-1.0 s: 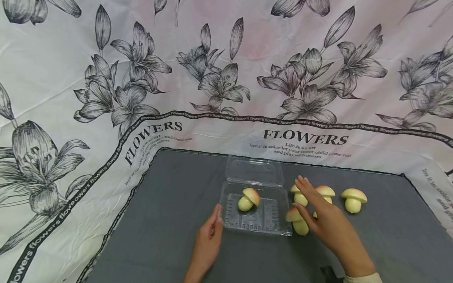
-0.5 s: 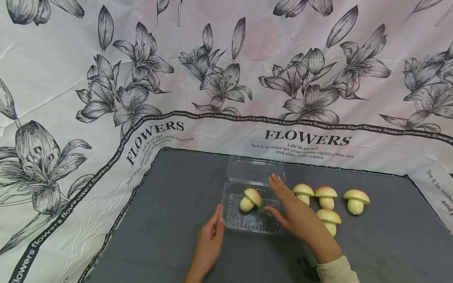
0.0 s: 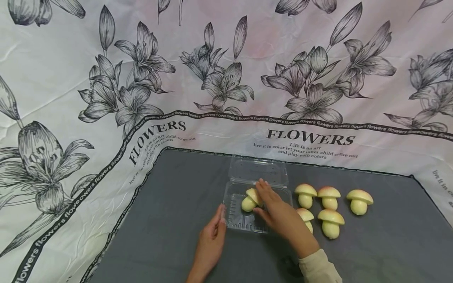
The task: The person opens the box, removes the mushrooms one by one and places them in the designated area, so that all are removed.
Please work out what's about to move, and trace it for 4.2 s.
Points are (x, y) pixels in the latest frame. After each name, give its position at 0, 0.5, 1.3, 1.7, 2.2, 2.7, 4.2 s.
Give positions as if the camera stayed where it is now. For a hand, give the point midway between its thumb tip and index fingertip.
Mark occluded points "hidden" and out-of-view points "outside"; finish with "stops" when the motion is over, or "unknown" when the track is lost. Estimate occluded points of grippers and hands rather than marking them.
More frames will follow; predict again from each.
pale yellow toy mushroom with reddish cap: (251, 200) (250, 202) (251, 203) (252, 204) (254, 202) (261, 198) (329, 196)
right hand: (258, 195) (254, 197) (257, 197) (261, 198) (263, 198) (272, 193) (340, 192)

